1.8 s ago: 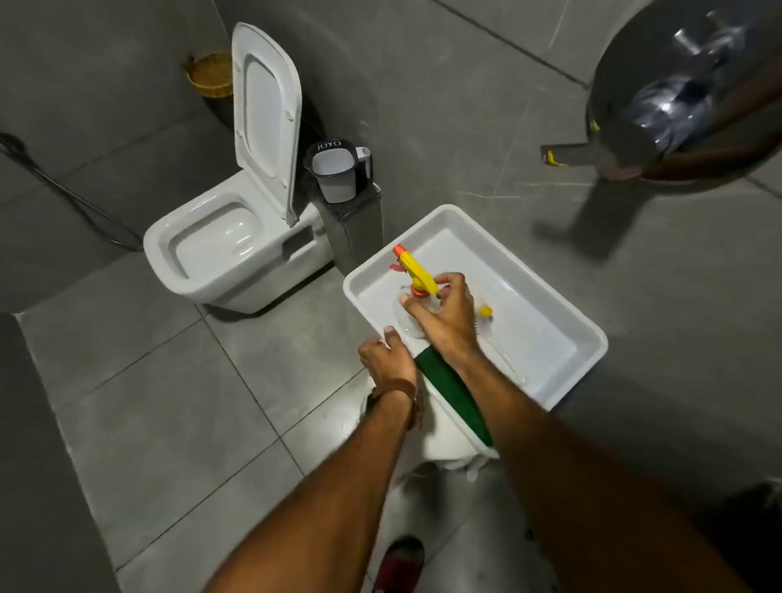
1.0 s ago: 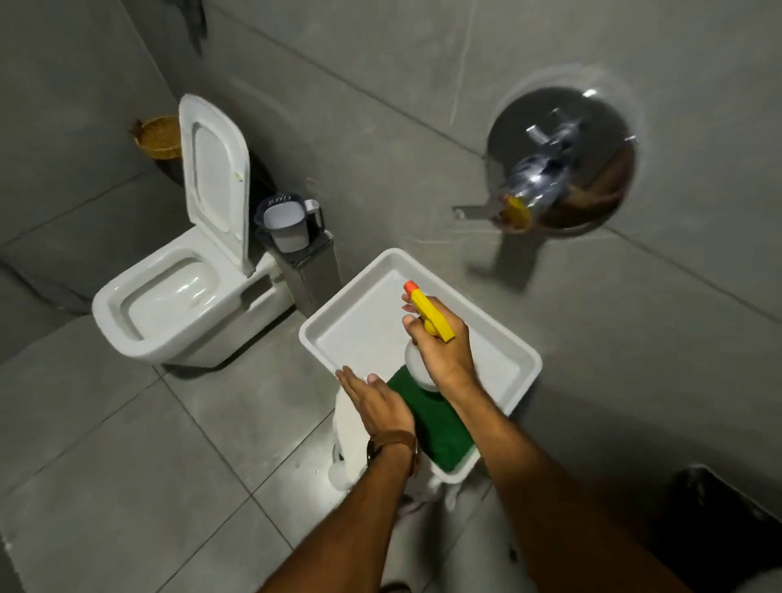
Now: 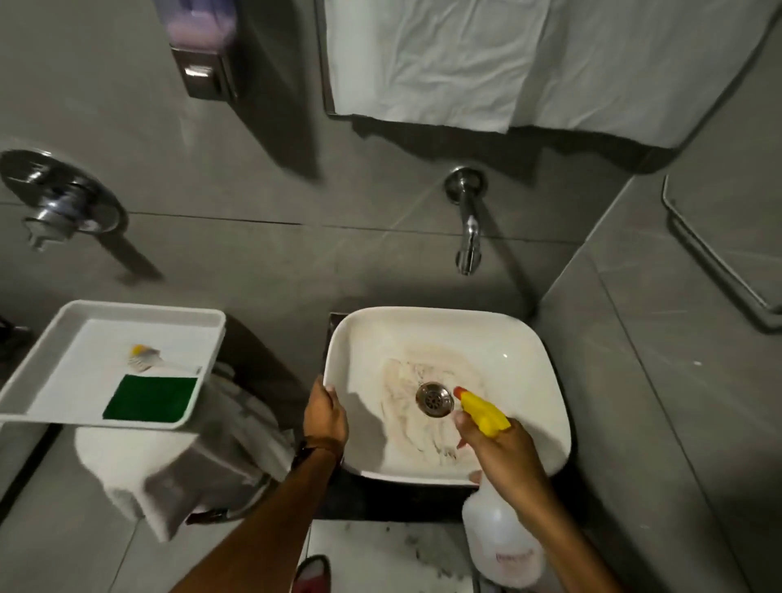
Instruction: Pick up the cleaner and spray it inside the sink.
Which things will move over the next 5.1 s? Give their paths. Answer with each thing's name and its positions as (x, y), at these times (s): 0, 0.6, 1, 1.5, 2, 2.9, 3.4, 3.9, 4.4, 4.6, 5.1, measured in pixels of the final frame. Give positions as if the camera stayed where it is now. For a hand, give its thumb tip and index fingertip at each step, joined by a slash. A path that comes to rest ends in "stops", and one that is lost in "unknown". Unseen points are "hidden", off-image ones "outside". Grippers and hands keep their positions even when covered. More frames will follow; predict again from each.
spray bottle with yellow nozzle: (495, 501) (498, 514) (536, 567) (574, 574) (513, 575) (480, 517) (502, 514) (550, 578) outside outside (498, 534)
right hand: (459, 414)/(454, 398) (458, 415)/(458, 410) (465, 469)/(473, 455) (502, 471)/(512, 453) (451, 474)/(469, 455) (448, 424)/(467, 407) (486, 415)/(508, 403) (513, 461)/(523, 448) (478, 477)/(490, 451) (441, 481)/(452, 449) (471, 426)/(489, 410)

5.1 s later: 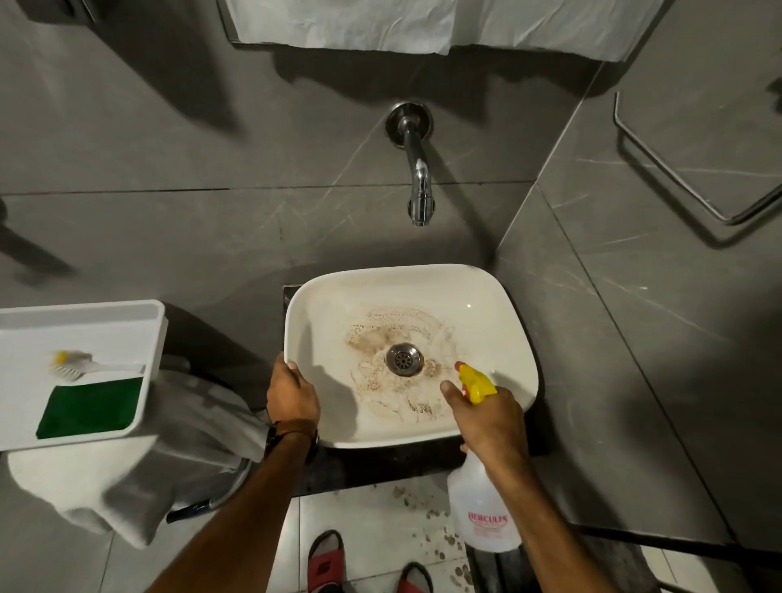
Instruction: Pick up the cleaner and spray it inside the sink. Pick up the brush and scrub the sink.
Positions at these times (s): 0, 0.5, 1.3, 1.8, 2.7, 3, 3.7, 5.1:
spray bottle with yellow nozzle: (479, 477) (486, 474) (131, 401) (11, 412) (20, 409) stops
white and yellow scrub brush: (84, 366) (84, 366) (84, 366) (84, 366) (80, 353) (143, 331) (457, 397) (464, 371)
left hand: (289, 362)/(290, 360) (289, 361)/(290, 358) outside outside outside (94, 362)/(89, 356) (289, 366)/(286, 354) (290, 364)/(285, 354)
right hand: (442, 381)/(458, 362) (455, 382)/(466, 363) outside outside (89, 354)/(97, 351) (155, 335)/(159, 335) (457, 416)/(455, 411) (467, 387)/(462, 385)

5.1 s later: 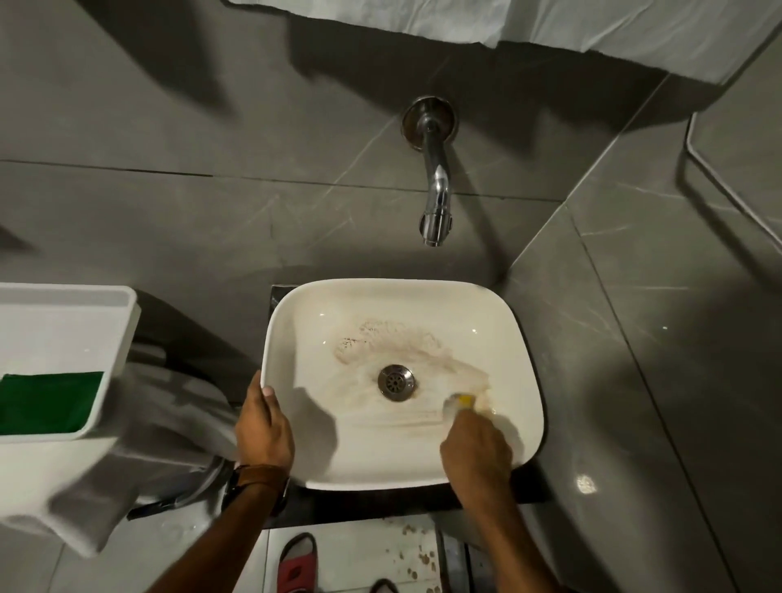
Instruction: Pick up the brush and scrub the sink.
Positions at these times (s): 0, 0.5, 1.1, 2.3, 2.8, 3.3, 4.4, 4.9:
white and yellow scrub brush: (462, 407) (474, 345) (453, 349) (324, 378) (306, 376) (471, 316) (361, 336) (320, 348)
right hand: (463, 429)/(458, 424) (463, 370)/(458, 374) (443, 378)/(443, 373) (341, 403)/(338, 400) (295, 395)/(294, 404) (448, 344)/(460, 326) (367, 364)/(365, 359) (320, 371)/(326, 366)

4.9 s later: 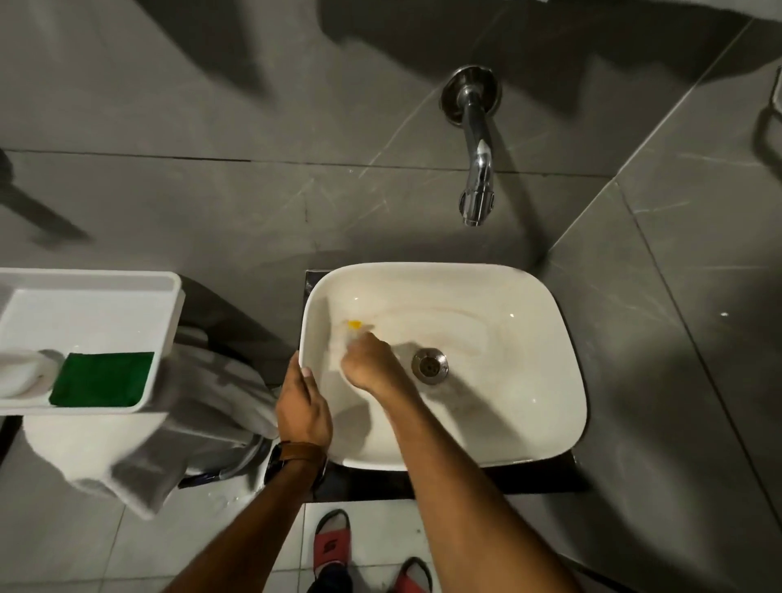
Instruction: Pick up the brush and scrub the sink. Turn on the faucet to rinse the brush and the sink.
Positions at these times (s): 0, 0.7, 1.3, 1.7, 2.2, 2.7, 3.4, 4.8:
white and yellow scrub brush: (356, 333) (528, 411) (455, 412) (457, 403) (403, 423) (541, 351) (535, 370) (472, 287)
left hand: (305, 364)/(306, 351) (304, 363)/(304, 350) (303, 363)/(303, 350) (304, 364)/(300, 351) (305, 366)/(302, 350) (306, 366)/(304, 351) (306, 367)/(303, 353) (454, 186)/(460, 191)
right hand: (356, 354)/(361, 350) (531, 419)/(541, 415) (456, 433)/(457, 424) (461, 427)/(456, 417) (417, 454)/(410, 437) (562, 358)/(565, 356) (555, 373)/(563, 367) (494, 305)/(486, 305)

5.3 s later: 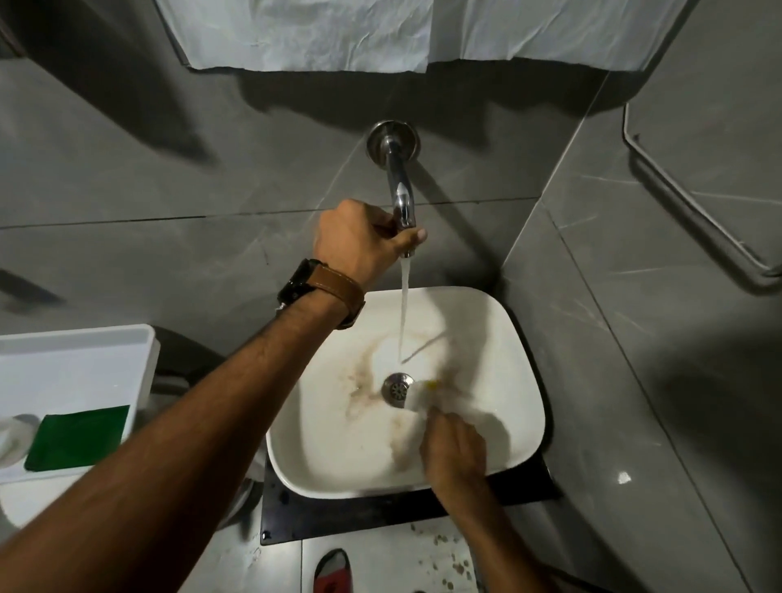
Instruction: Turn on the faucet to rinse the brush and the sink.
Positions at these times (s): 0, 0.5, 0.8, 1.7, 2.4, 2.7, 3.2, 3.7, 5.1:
white and yellow scrub brush: (424, 397) (477, 350) (368, 430) (416, 350) (417, 275) (410, 297) (415, 314) (412, 304) (430, 393)
left hand: (427, 225)/(407, 228) (424, 222)/(400, 228) (426, 223)/(400, 232) (428, 226)/(404, 232) (427, 226)/(404, 235) (427, 228)/(405, 234) (424, 228)/(405, 230) (424, 230)/(406, 231) (386, 287)/(372, 298)
right hand: (437, 428)/(429, 427) (471, 373)/(465, 375) (379, 448)/(379, 453) (428, 366)/(428, 363) (442, 285)/(433, 292) (436, 316)/(432, 321) (441, 323)/(436, 332) (436, 313)/(433, 298) (445, 396)/(450, 424)

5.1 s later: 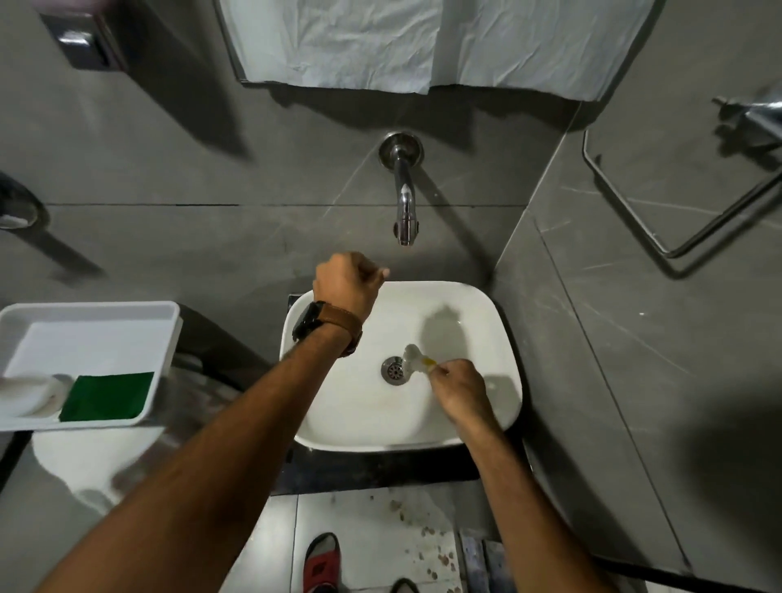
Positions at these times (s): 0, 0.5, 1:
white and yellow scrub brush: (420, 363) (271, 348) (97, 344)
left hand: (388, 268)/(376, 278) (168, 356)/(185, 372) (9, 404)/(30, 406)
right hand: (433, 366)/(435, 389) (292, 349)/(292, 371) (108, 342)/(114, 349)

